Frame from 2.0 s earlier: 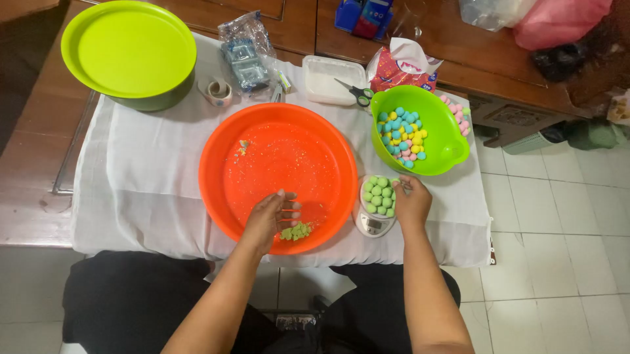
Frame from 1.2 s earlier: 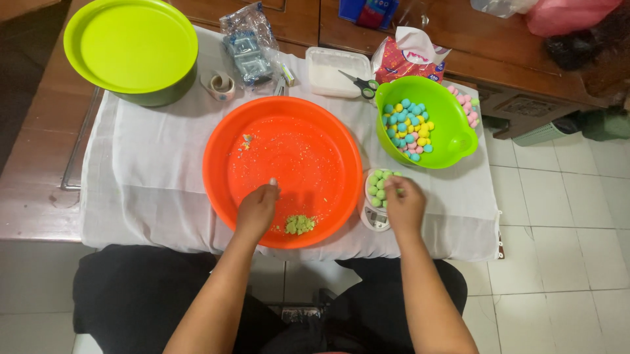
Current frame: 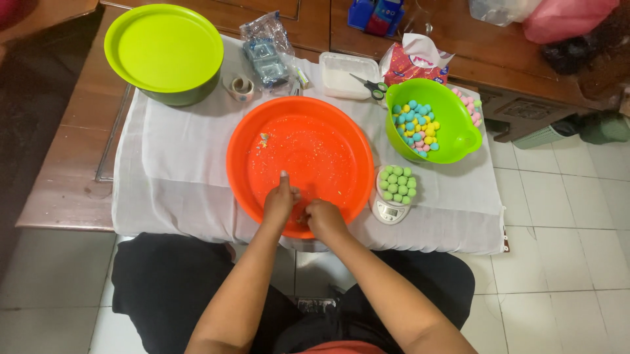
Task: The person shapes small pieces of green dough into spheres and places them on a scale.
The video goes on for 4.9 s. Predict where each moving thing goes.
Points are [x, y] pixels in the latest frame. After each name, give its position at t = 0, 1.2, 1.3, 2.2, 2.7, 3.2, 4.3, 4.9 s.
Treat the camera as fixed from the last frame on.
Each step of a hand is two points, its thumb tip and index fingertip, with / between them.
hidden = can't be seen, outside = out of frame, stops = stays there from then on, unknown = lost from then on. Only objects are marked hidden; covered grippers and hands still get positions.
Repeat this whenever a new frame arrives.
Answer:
left hand: [284, 174]/[298, 192] [277, 181]/[278, 181] [279, 176]/[282, 179] [278, 173]/[289, 187] [290, 176]/[294, 190] stops
right hand: [311, 222]/[306, 214] [309, 207]/[306, 204] [309, 202]/[310, 204] [311, 204]/[314, 205] [395, 182]/[393, 175] [396, 186]/[389, 178] [386, 217]/[385, 213] [395, 207]/[392, 200]

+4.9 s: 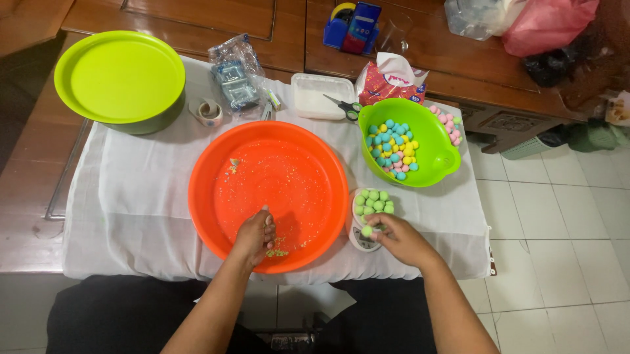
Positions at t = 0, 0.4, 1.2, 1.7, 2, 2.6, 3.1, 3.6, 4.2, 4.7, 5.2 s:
green dough ball: [367, 231] hidden hidden hidden hidden [342, 243] [375, 221] stops
left hand: [267, 205]/[266, 221] [266, 204]/[265, 221] [262, 201]/[271, 208] [244, 201]/[257, 219] [249, 202]/[255, 200] [255, 199]/[262, 210] [269, 209]/[270, 198] [256, 199]/[264, 200] [263, 207]/[272, 208] [256, 204]/[267, 205] [256, 197]/[260, 217]
right hand: [372, 236]/[370, 228] [373, 206]/[371, 198] [316, 230]/[317, 218] [333, 231]/[334, 215] [316, 262]/[332, 251] [337, 249]/[346, 242] [367, 225]/[375, 218] [321, 254]/[330, 249] [309, 260]/[319, 261] [369, 222]/[378, 215] [366, 217]/[377, 211]

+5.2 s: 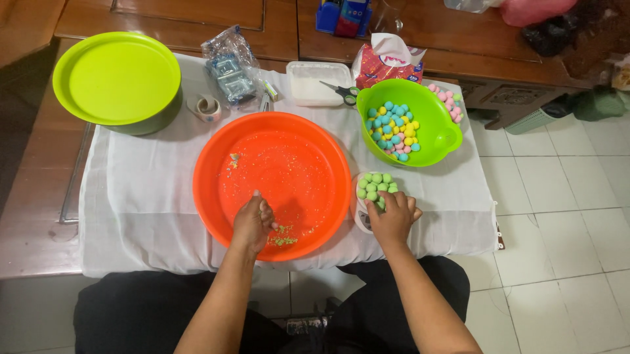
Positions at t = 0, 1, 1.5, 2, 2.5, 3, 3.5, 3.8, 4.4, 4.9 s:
green dough ball: [381, 204] [379, 204] [378, 205] [379, 204] [379, 203] [395, 190] [378, 204] [383, 200] [392, 192] [400, 185]
left hand: [255, 190]/[260, 209] [275, 203]/[275, 188] [259, 195]/[268, 193] [258, 192]/[265, 206] [267, 203]/[276, 198] [255, 195]/[268, 198] [257, 194]/[261, 212] [259, 193]/[261, 213] [267, 202]/[277, 200] [259, 195]/[272, 198]
right hand: [367, 201]/[378, 194] [332, 212]/[338, 202] [296, 214]/[299, 207] [362, 212]/[376, 203] [364, 201]/[376, 192] [406, 193]/[395, 186] [366, 212]/[374, 197] [368, 212]/[372, 199] [384, 198]/[382, 196] [400, 188]/[406, 184]

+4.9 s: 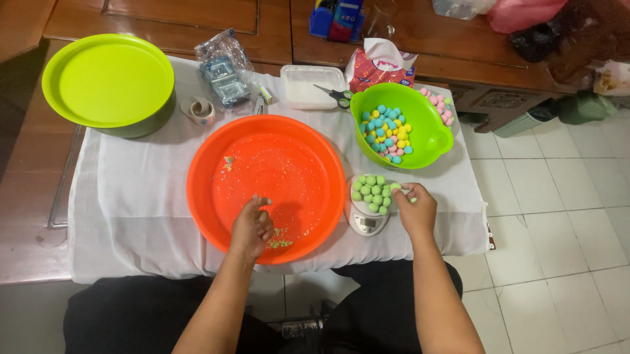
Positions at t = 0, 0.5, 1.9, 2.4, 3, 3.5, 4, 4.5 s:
left hand: [255, 197]/[268, 200] [253, 196]/[262, 213] [265, 202]/[269, 196] [249, 194]/[261, 204] [259, 202]/[271, 199] [260, 204]/[265, 196] [252, 195]/[257, 215] [256, 200]/[263, 208]
right hand: [395, 191]/[401, 187] [386, 192]/[393, 186] [400, 200]/[401, 188] [397, 198]/[402, 188] [394, 201]/[403, 188] [388, 202]/[398, 186] [385, 201]/[395, 185] [399, 190]/[404, 183]

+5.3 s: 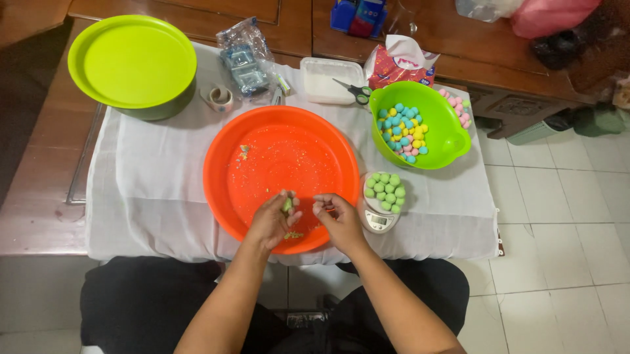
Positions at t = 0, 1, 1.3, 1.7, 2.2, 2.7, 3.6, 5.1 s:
green dough lump: [287, 205] hidden hidden [285, 215] [279, 201] [271, 203] hidden [257, 206]
left hand: [284, 192]/[292, 194] [290, 199]/[302, 220] [273, 191]/[284, 217] [290, 201]/[290, 186] [272, 185]/[283, 192] [269, 191]/[278, 190] [281, 189]/[288, 208] [247, 185]/[259, 193]
right hand: [316, 210]/[315, 199] [300, 217]/[297, 212] [305, 226]/[304, 225] [309, 227]/[310, 218] [313, 216]/[314, 210] [312, 222]/[308, 216] [305, 216]/[305, 206] [295, 235]/[294, 228]

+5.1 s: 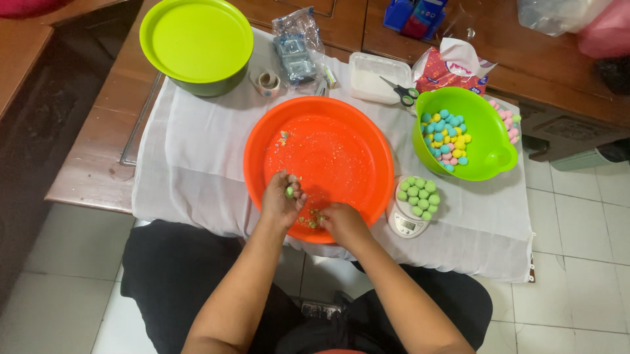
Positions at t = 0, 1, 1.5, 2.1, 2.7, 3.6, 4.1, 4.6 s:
green dough lump: [289, 191] [304, 201] [311, 206] [310, 202] [309, 198] [316, 198] [330, 200] [333, 196]
left hand: [283, 170]/[293, 178] [281, 173]/[291, 186] [302, 182]/[324, 193] [272, 170]/[283, 184] [307, 177]/[315, 195] [315, 182]/[321, 188] [322, 183]/[338, 193] [331, 191]/[331, 198]
right hand: [321, 225]/[321, 218] [331, 213]/[329, 211] [322, 211]/[322, 207] [307, 207]/[300, 202] [339, 207]/[345, 219] [345, 199]/[344, 203] [331, 205]/[328, 190] [332, 202]/[330, 191]

